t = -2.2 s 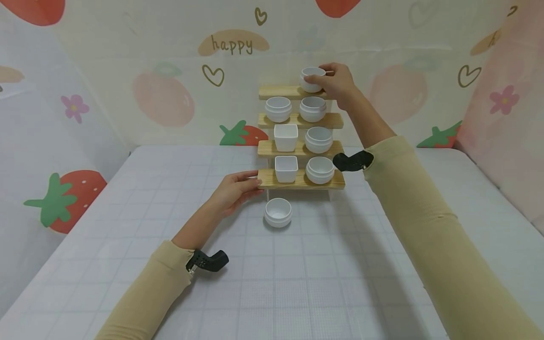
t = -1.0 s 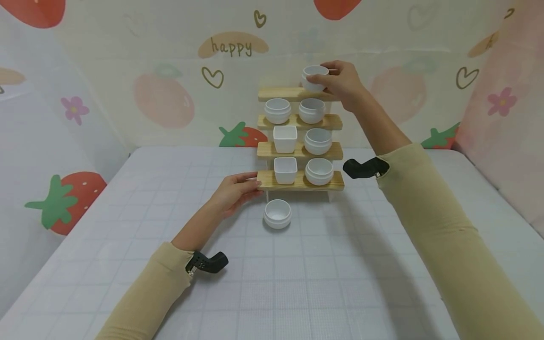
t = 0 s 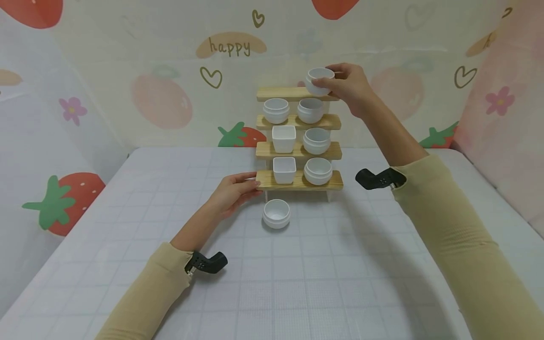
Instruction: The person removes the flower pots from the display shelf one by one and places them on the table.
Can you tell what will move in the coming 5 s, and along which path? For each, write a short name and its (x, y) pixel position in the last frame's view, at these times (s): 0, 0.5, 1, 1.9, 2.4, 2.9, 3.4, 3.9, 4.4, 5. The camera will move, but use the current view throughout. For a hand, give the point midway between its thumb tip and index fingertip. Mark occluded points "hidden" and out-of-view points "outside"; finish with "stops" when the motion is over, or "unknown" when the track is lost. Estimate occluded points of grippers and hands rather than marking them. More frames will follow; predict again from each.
round white flower pot: (319, 81) (320, 84) (321, 88) (326, 96) (329, 102) (332, 109) (333, 116) (336, 124) (339, 131) (341, 142)
right hand: (312, 82) (312, 84) (313, 87) (319, 96) (320, 103) (323, 110) (325, 115) (327, 123) (330, 130) (331, 140)

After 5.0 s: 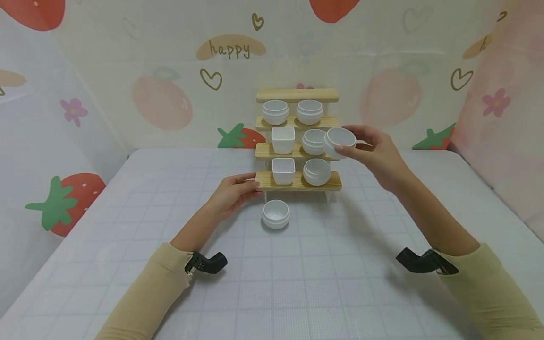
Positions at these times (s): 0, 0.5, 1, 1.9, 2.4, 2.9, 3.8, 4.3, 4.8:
round white flower pot: (339, 143) (337, 152) (332, 161) (328, 169) (320, 176) (315, 182) (307, 194) (307, 201) (308, 205)
right hand: (330, 141) (329, 148) (325, 157) (320, 166) (314, 174) (309, 179) (301, 190) (302, 197) (303, 202)

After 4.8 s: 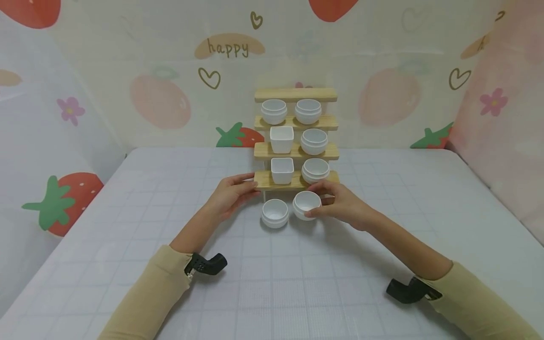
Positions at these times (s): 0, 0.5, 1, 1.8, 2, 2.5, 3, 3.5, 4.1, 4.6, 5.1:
right hand: (302, 201) (301, 204) (301, 206) (301, 209) (304, 208) (309, 205) (316, 199) (319, 192) (321, 179) (316, 165) (312, 146)

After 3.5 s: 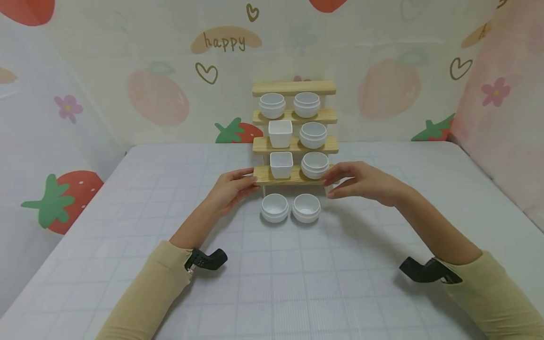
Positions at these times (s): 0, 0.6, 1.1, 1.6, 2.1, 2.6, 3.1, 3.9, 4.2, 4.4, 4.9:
right hand: (318, 187) (321, 173) (316, 159) (311, 140) (306, 126) (299, 116) (294, 113) (286, 107) (283, 107) (281, 107) (275, 106)

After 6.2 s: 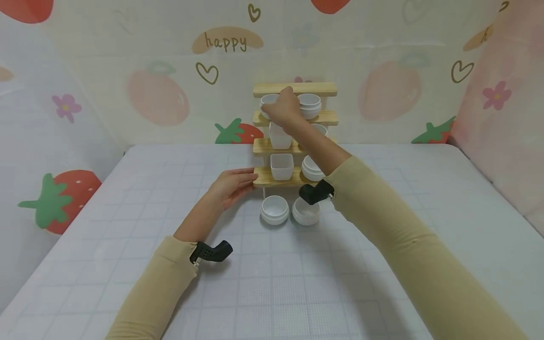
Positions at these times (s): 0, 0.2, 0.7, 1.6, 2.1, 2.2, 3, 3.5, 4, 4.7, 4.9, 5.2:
round white flower pot: (272, 107) (272, 106) (271, 105) (272, 102) (273, 103) (273, 104) (274, 108) (277, 113) (280, 119) (288, 126) (291, 128) (296, 131)
right hand: (269, 107) (269, 106) (268, 104) (269, 101) (269, 102) (269, 103) (269, 108) (272, 111) (275, 119) (282, 124) (285, 126) (289, 130)

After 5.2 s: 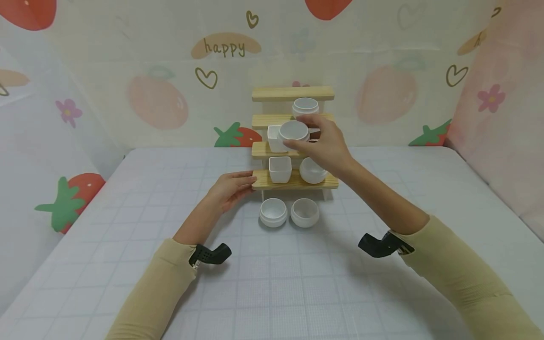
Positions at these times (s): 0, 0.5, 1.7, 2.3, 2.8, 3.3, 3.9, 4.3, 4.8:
round white flower pot: (293, 134) (299, 143) (315, 157) (325, 164) (331, 171) (334, 181) (336, 190) (337, 195) (338, 199)
right hand: (287, 133) (292, 141) (307, 154) (317, 160) (322, 167) (325, 175) (327, 184) (327, 189) (328, 193)

